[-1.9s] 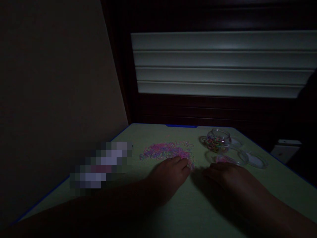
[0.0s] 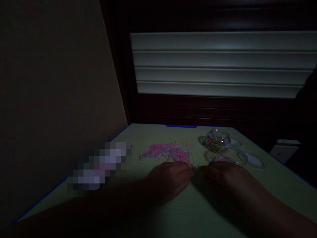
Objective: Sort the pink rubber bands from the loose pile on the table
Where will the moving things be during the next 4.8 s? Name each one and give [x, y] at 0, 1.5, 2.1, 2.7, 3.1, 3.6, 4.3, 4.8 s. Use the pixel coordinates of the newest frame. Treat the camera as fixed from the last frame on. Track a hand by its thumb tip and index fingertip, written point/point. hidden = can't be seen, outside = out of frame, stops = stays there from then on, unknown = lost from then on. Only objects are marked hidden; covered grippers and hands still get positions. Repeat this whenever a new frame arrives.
small pink rubber band: [196, 169] [199, 171] [226, 149] hidden hidden hidden hidden hidden
left hand: [188, 180]/[194, 178] [190, 182]/[197, 178] [189, 181]/[194, 179] [189, 181]/[193, 180] [189, 181]/[194, 180] [188, 177]/[191, 178] [184, 170]/[185, 172] [184, 167]/[184, 169]
right hand: [213, 180]/[206, 182] [214, 179]/[208, 183] [239, 161]/[230, 157] [245, 161]/[238, 162] [245, 160]/[237, 160] [225, 165]/[216, 163] [208, 181]/[207, 185] [209, 182]/[206, 185]

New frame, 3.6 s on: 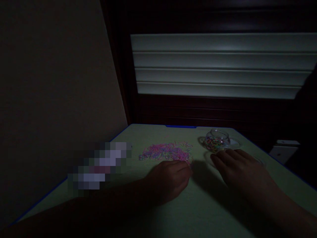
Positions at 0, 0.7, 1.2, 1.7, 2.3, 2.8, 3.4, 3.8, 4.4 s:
left hand: [188, 178]/[190, 178] [184, 170]/[185, 173] [184, 168]/[184, 169] [185, 168]/[182, 169] [179, 168]/[181, 169] [181, 167]/[181, 169] [184, 169]/[183, 170] [189, 174]/[188, 173] [191, 180]/[193, 177]
right hand: [224, 165]/[215, 164] [207, 181]/[206, 185] [208, 182]/[205, 185] [208, 180]/[205, 184] [208, 182]/[205, 185] [207, 182]/[204, 184] [209, 181]/[205, 183] [212, 178]/[204, 178] [213, 179]/[204, 180]

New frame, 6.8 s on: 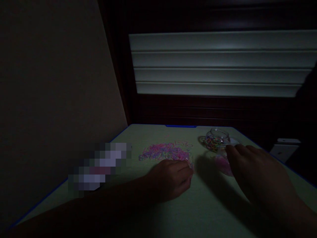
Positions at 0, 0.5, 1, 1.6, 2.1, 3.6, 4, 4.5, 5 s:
left hand: [189, 177]/[190, 178] [189, 177]/[189, 179] [189, 178]/[189, 179] [189, 177]/[190, 177] [189, 176]/[189, 177] [184, 165]/[183, 168] stops

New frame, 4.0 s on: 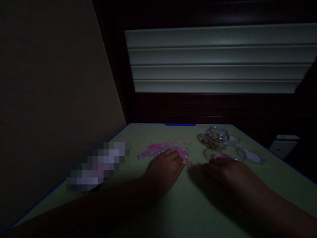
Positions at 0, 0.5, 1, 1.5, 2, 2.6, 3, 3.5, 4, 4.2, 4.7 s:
left hand: [183, 164]/[182, 165] [182, 162]/[181, 164] [183, 163]/[182, 165] [183, 163]/[180, 165] [181, 162]/[180, 166] [182, 163]/[181, 165] [181, 162]/[181, 165] [183, 165]/[182, 166] [187, 168]/[186, 168] [187, 168]/[186, 169] [189, 172]/[189, 171]

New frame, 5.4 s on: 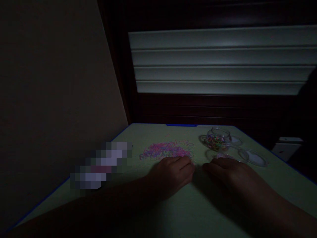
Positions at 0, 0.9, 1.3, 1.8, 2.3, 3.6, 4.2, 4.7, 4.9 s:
right hand: [217, 178]/[210, 180] [219, 175]/[209, 177] [221, 174]/[212, 175] [226, 165]/[217, 160] [246, 159]/[234, 152] [247, 159]/[235, 154] [228, 166]/[217, 163] [218, 177]/[211, 181] [219, 177]/[211, 180]

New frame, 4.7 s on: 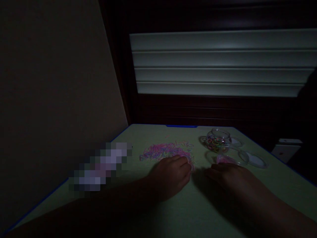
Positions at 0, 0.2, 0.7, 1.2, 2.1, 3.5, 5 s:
left hand: [190, 173]/[189, 174] [190, 173]/[189, 173] [189, 172]/[188, 172] [186, 172]/[189, 172] [185, 166]/[188, 165] [187, 169]/[190, 169] [188, 171]/[191, 171]

